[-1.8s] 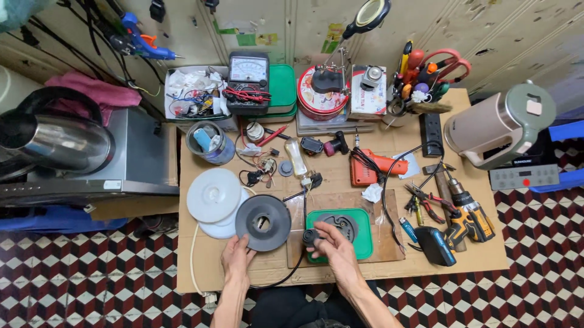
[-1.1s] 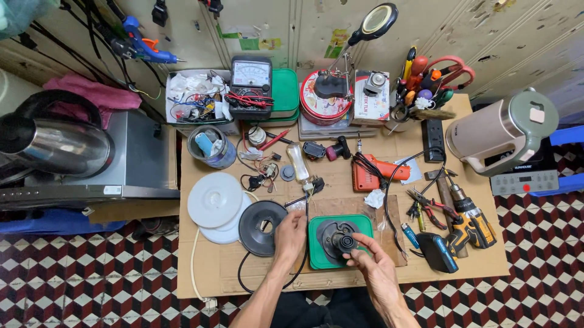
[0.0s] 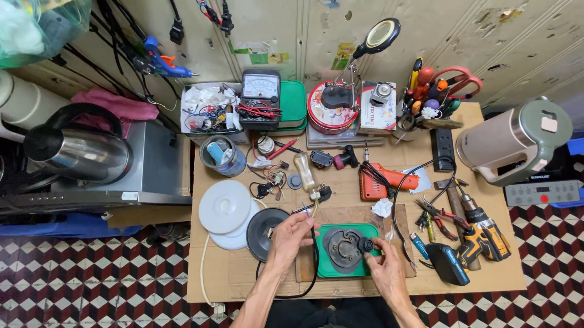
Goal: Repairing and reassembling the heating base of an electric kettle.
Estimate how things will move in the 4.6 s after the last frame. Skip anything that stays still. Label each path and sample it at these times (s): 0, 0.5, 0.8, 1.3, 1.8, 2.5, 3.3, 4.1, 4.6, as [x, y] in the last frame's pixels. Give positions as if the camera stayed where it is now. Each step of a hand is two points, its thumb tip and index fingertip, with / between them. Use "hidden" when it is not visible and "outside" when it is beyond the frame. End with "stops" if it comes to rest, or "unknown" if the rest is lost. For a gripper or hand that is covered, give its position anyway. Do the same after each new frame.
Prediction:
black power cord with plug: [313, 282] [340, 286] [347, 284] [281, 280] stops
left hand: [310, 221]/[314, 218] [340, 240]/[342, 238] [340, 235]/[344, 237] [349, 239]/[345, 238] [349, 244]/[347, 243] [359, 255]/[356, 247] [360, 253]/[356, 246] [360, 251]/[359, 246] [358, 245]/[361, 243]
right hand: [367, 255]/[373, 240] [351, 230]/[347, 228] [360, 236]/[355, 238] [362, 254]/[359, 252] [366, 250]/[364, 234] [375, 245]/[372, 261] [374, 253]/[372, 261] [379, 260]/[376, 245] [382, 252]/[382, 246]

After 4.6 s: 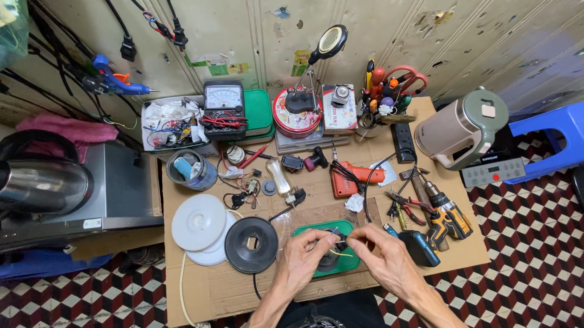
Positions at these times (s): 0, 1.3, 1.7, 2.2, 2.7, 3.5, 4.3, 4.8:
small round black kettle connector: hidden hidden hidden hidden [338, 244] [350, 228] [357, 216] [351, 216]
black power cord with plug: [255, 287] [252, 292] [251, 293] [252, 291] [252, 292] [264, 303] [283, 302] [282, 297]
left hand: [331, 241]/[334, 239] [337, 254]/[337, 248] [337, 255]/[337, 248] [334, 254]/[335, 249] [310, 237]/[314, 237] [317, 247]/[319, 238] [350, 250]/[349, 246] [347, 244]/[347, 242]
right hand: [353, 245]/[353, 239] [350, 260]/[346, 246] [352, 249]/[351, 256] [355, 263]/[346, 247] [357, 235]/[357, 230] [356, 233]/[348, 222] [366, 215]/[350, 207] [359, 219]/[346, 208]

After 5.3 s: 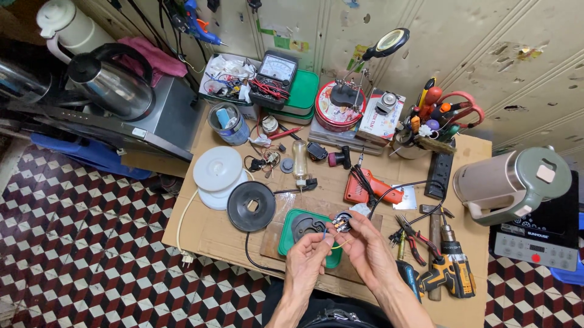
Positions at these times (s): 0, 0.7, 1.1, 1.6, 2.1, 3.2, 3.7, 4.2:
small round black kettle connector: [343, 222] [341, 226] [339, 228] [340, 231] [341, 228] [341, 234] [336, 235] [342, 230]
right hand: [354, 221]/[346, 213] [351, 223]/[342, 215] [347, 225]/[339, 215] [347, 227]/[339, 217] [349, 222]/[336, 219] [350, 217]/[338, 237] [347, 221]/[333, 240] [345, 236]/[341, 220]

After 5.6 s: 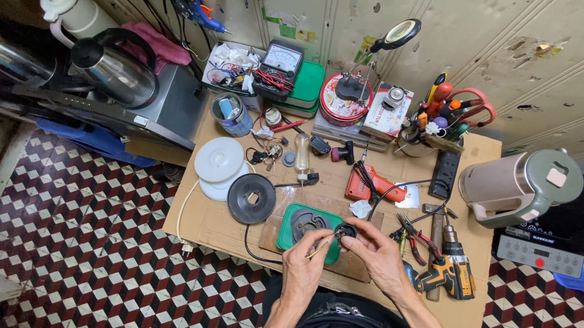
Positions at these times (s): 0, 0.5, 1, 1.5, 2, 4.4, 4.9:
right hand: [348, 241]/[346, 222] [349, 241]/[348, 222] [350, 240]/[348, 222] [350, 238]/[350, 219] [345, 238]/[344, 221] [427, 100]/[424, 97] [479, 94]/[479, 88]

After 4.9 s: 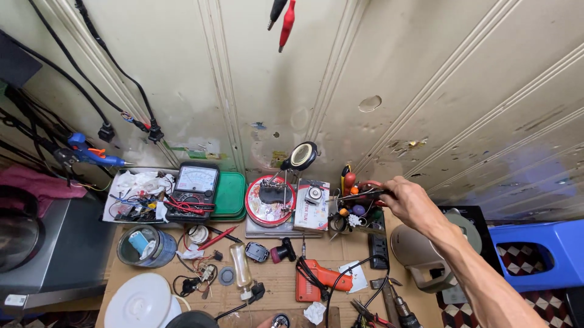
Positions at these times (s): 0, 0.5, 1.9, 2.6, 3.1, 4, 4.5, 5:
small round black kettle connector: hidden [266, 312] outside hidden hidden outside outside outside
black power cord with plug: hidden [229, 311] outside stops
black and red screwdriver: [363, 194] [381, 220] outside outside outside outside outside outside
thin metal scissors: [358, 196] [359, 216] [335, 319] [380, 310] [376, 219] hidden hidden hidden
right hand: [383, 198]/[381, 190] [413, 228]/[406, 219] outside/[346, 310] [398, 314]/[387, 303] [384, 219]/[385, 212] outside outside outside

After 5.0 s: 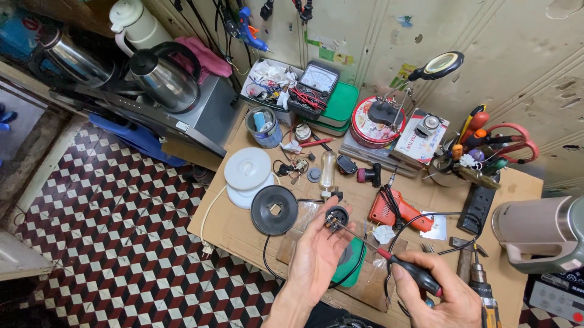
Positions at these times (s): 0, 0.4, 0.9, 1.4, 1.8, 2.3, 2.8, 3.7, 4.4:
small round black kettle connector: [337, 217] [334, 218] [330, 220] stops
black and red screwdriver: [391, 258] [381, 256] [374, 254] [367, 250] [365, 251] [369, 251] stops
left hand: [321, 215]/[336, 200] [319, 217]/[332, 202] [314, 218]/[327, 205] [311, 218]/[321, 208] [311, 218]/[321, 208] stops
right hand: [397, 269]/[406, 256] [388, 267]/[396, 253] [380, 265]/[387, 251] [377, 266]/[375, 248] [371, 266]/[370, 247] [374, 263]/[378, 249] [373, 256]/[378, 250] [375, 253]/[378, 254] [378, 250]/[378, 255]

